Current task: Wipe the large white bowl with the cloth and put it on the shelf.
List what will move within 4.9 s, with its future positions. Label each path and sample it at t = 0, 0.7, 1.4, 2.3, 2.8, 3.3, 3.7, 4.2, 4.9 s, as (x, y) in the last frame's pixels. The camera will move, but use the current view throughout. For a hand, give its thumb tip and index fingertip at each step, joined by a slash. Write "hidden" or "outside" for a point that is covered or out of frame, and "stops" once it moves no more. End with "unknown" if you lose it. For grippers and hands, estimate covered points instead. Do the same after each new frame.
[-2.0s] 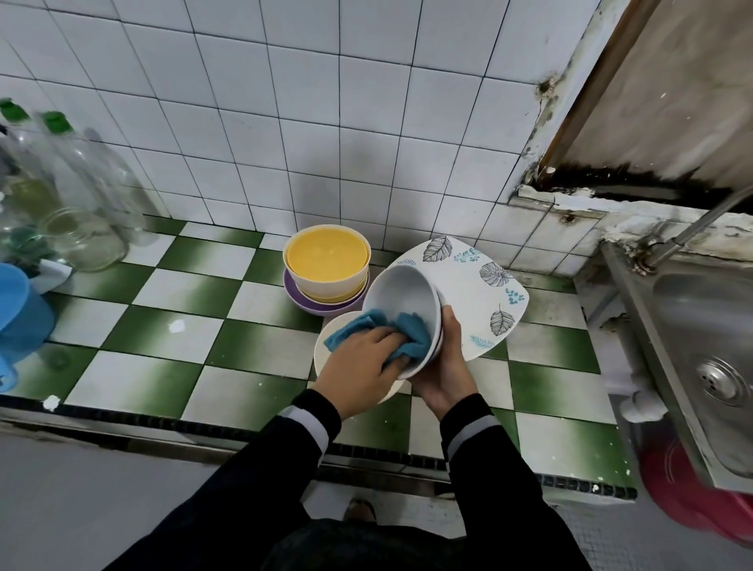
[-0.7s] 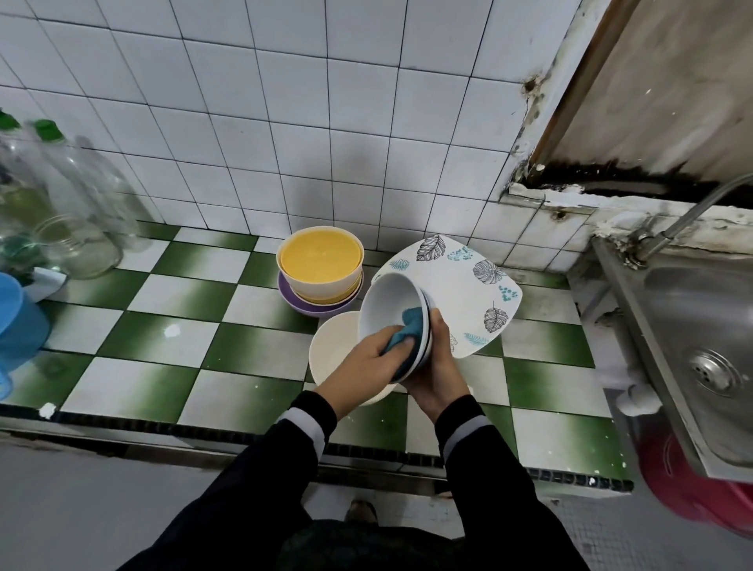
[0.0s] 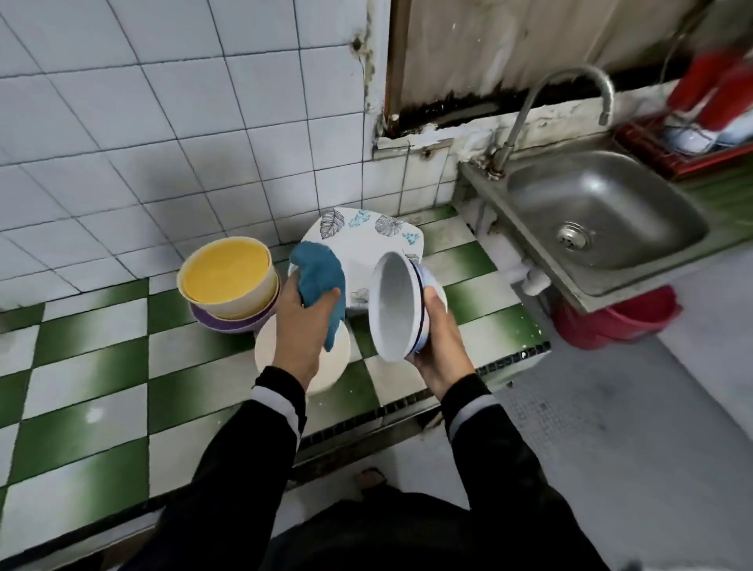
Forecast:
blue cloth: (319, 278) (603, 288) outside outside outside outside outside outside outside
white bowl with blue stripes: (404, 306) (718, 396) outside outside outside outside outside outside outside
left hand: (338, 287)/(322, 260) (600, 313)/(624, 294) outside outside outside outside outside outside outside
right hand: (425, 291)/(415, 288) (740, 386)/(704, 382) outside outside outside outside outside outside outside

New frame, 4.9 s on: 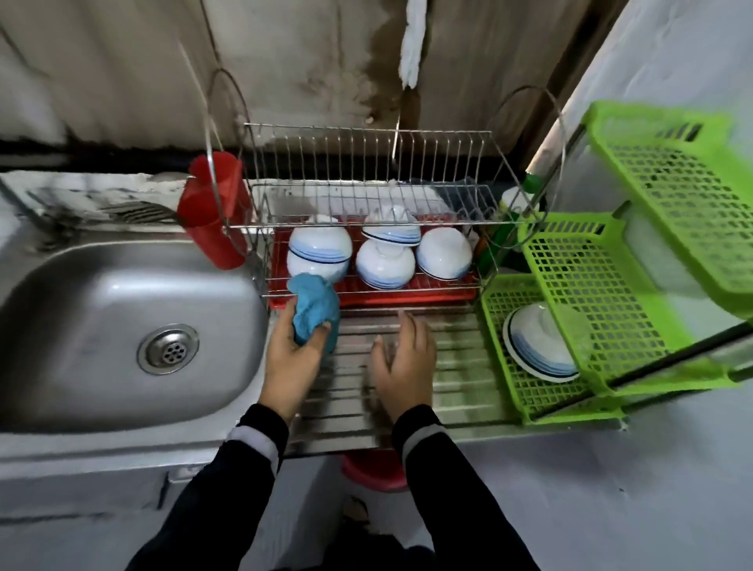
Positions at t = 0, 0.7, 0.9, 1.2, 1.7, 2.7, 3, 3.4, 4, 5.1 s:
blue cloth: (314, 306) outside outside outside outside outside outside outside outside outside
left hand: (326, 321)/(317, 293) outside outside outside outside outside outside outside outside outside
right hand: (378, 339)/(398, 319) outside outside outside outside outside outside outside outside outside

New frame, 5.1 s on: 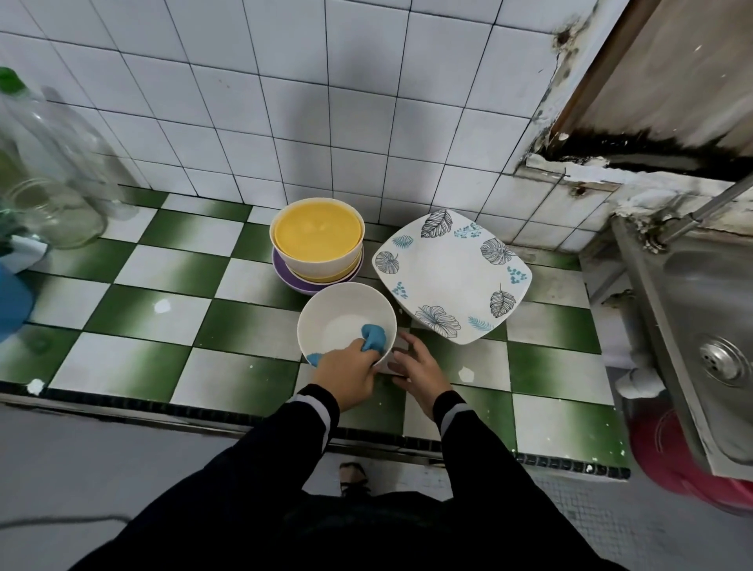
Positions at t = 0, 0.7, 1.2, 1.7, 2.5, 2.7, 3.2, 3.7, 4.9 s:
blue cloth: (369, 338) (363, 315) (362, 309) (362, 298) (369, 295) (377, 302) (351, 323) (330, 321) (381, 315)
large white bowl: (346, 326) (351, 324) (356, 323) (361, 321) (373, 326) (377, 328) (394, 315) (390, 302) (373, 306)
second large white bowl: hidden hidden hidden (353, 357) (354, 400) stops
left hand: (377, 363)/(375, 355) (360, 328)/(363, 331) (356, 320)/(362, 326) (359, 311)/(364, 314) (370, 310)/(374, 308) (380, 318)/(383, 317) (350, 306)/(362, 297) (320, 308)/(330, 286) (380, 341)/(381, 305)
right hand: (392, 352)/(394, 334) (374, 332)/(388, 321) (371, 322)/(385, 321) (378, 338)/(389, 331) (409, 289)/(398, 327) (385, 276)/(385, 313) (415, 322)/(434, 298) (402, 328)/(430, 273) (392, 334)/(404, 301)

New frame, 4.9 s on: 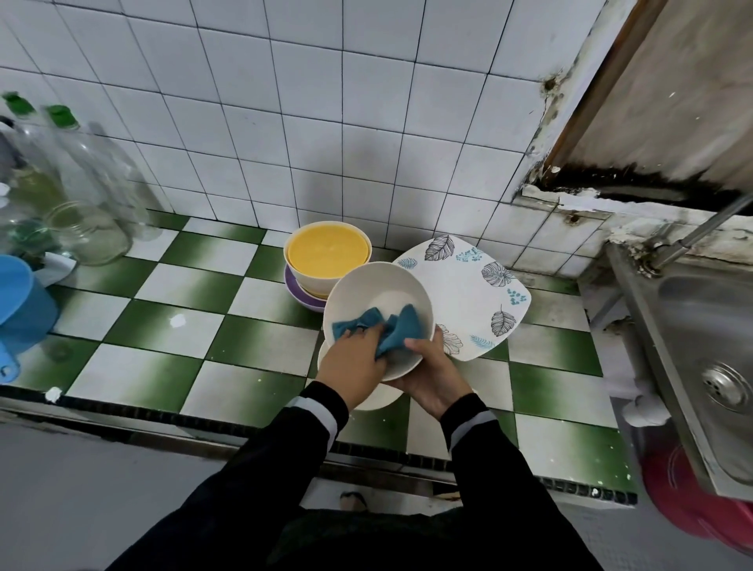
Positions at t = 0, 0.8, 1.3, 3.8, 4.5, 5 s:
blue cloth: (386, 327) (397, 308) (437, 330) (387, 340) (396, 299) (331, 277)
large white bowl: (379, 318) (377, 319) (401, 312) (398, 324) (394, 332) (397, 336)
left hand: (385, 353)/(386, 318) (403, 338)/(395, 296) (438, 340)/(437, 355) (395, 360)/(394, 338) (392, 285)/(418, 289) (350, 287)/(352, 290)
right hand: (396, 343)/(408, 315) (426, 307)/(378, 306) (459, 312)/(413, 321) (442, 322)/(390, 322) (427, 326)/(380, 320) (447, 331)/(390, 322)

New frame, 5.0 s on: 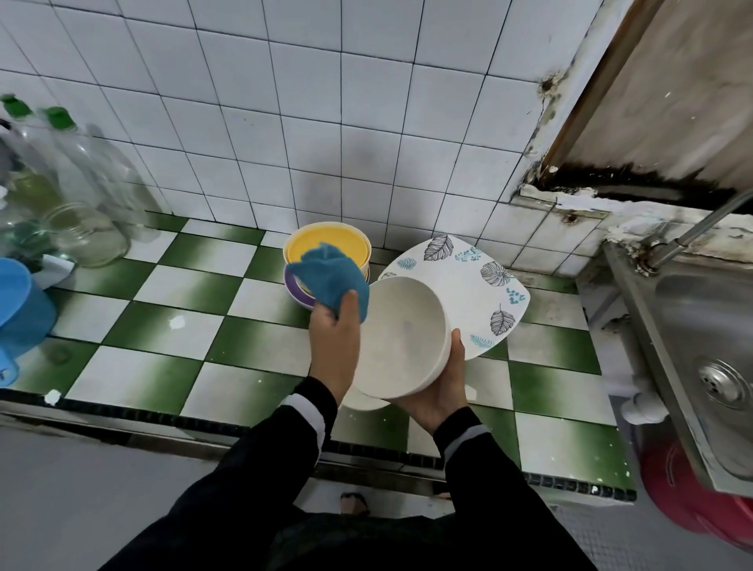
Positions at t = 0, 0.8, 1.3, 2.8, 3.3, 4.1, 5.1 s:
blue cloth: (332, 278) (413, 361) (395, 294) (374, 298) (408, 346) (395, 333) (348, 297)
large white bowl: (398, 337) (408, 326) (396, 339) (388, 331) (402, 322) (403, 320) (415, 312)
left hand: (350, 288)/(353, 291) (414, 364)/(400, 372) (389, 285)/(400, 281) (377, 319)/(384, 316) (409, 333)/(419, 339) (402, 350)/(399, 341) (374, 292)/(374, 276)
right hand: (447, 331)/(390, 323) (462, 323)/(405, 320) (445, 322)/(390, 319) (426, 327)/(378, 316) (449, 321)/(399, 316) (447, 313)/(401, 311) (436, 321)/(412, 312)

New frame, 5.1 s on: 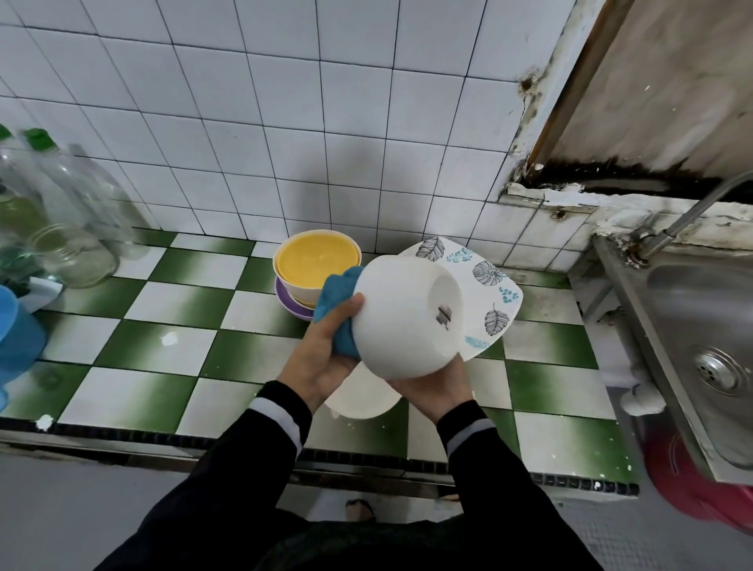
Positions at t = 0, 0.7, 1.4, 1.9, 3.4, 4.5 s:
blue cloth: (338, 306) (390, 281) (364, 252) (312, 298) (342, 275) (352, 281)
large white bowl: (407, 317) (404, 284) (405, 317) (387, 300) (394, 324) (394, 344)
left hand: (364, 300)/(363, 283) (402, 308)/(399, 274) (369, 261)/(377, 261) (315, 300)/(333, 287) (337, 266)/(353, 270) (347, 286)/(367, 292)
right hand: (429, 325)/(405, 317) (405, 288)/(395, 276) (407, 282)/(408, 308) (439, 274)/(424, 267) (420, 286)/(403, 287) (430, 286)/(407, 292)

